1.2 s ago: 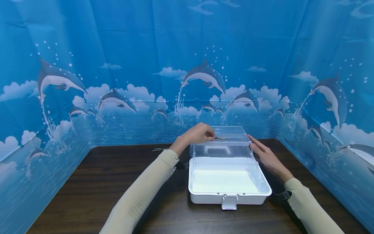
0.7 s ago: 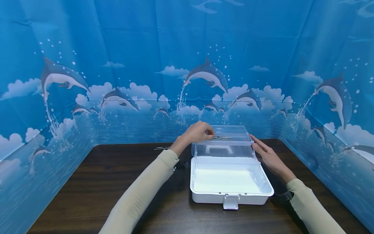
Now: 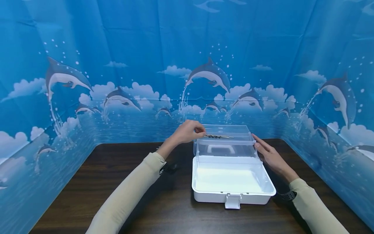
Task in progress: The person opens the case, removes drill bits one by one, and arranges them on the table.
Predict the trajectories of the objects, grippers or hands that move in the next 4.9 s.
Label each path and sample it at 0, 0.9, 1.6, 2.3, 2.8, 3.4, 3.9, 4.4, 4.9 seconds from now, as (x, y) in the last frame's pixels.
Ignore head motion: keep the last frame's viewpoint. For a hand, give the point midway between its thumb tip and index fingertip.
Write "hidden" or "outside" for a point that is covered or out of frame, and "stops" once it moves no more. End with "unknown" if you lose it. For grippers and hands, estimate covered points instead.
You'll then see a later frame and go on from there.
thin silver drill bit: (214, 135) (181, 137) (168, 147) stops
left hand: (201, 134) (168, 138) (156, 147) (154, 149) (154, 144) (183, 131) (201, 134) (204, 136) (205, 138)

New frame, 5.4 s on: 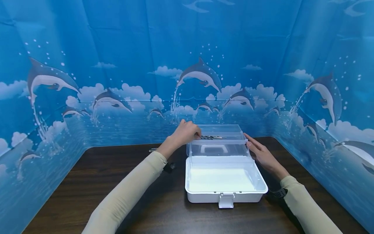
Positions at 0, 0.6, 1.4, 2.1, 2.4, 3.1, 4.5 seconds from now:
short twist drill bit: (206, 136) (207, 137) (195, 130) (167, 141) (163, 149) (161, 148) hidden
left hand: (197, 138) (197, 137) (184, 131) (161, 141) (154, 149) (151, 152) (184, 133)

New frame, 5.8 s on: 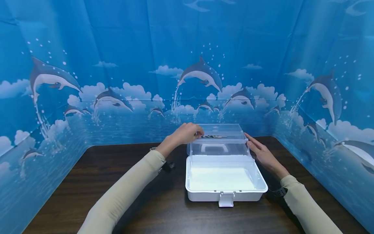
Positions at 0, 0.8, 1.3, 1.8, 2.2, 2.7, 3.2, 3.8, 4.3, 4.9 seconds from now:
long dark twist drill bit: (209, 136) (209, 136) (210, 137) (210, 137) (210, 137) (208, 135) (199, 132) (184, 134) (175, 136) (167, 146)
left hand: (199, 136) (199, 138) (199, 137) (199, 137) (198, 136) (194, 133) (184, 131) (170, 133) (161, 137) (154, 146)

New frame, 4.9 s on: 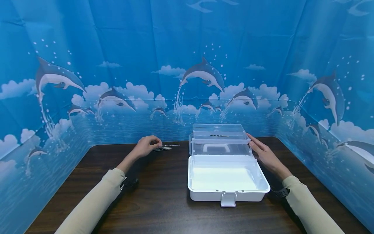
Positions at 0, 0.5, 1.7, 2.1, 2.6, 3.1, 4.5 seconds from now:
left hand: (157, 145) (153, 148) (157, 149) (165, 142) (180, 134) (200, 131) (209, 136)

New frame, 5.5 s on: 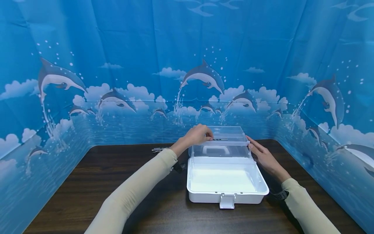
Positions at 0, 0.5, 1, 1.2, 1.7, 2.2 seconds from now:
black and silver twist drill bit: (219, 139) (218, 137) (210, 133) (201, 130) (182, 133) (171, 148)
left hand: (209, 140) (208, 136) (199, 132) (190, 131) (170, 135) (161, 148)

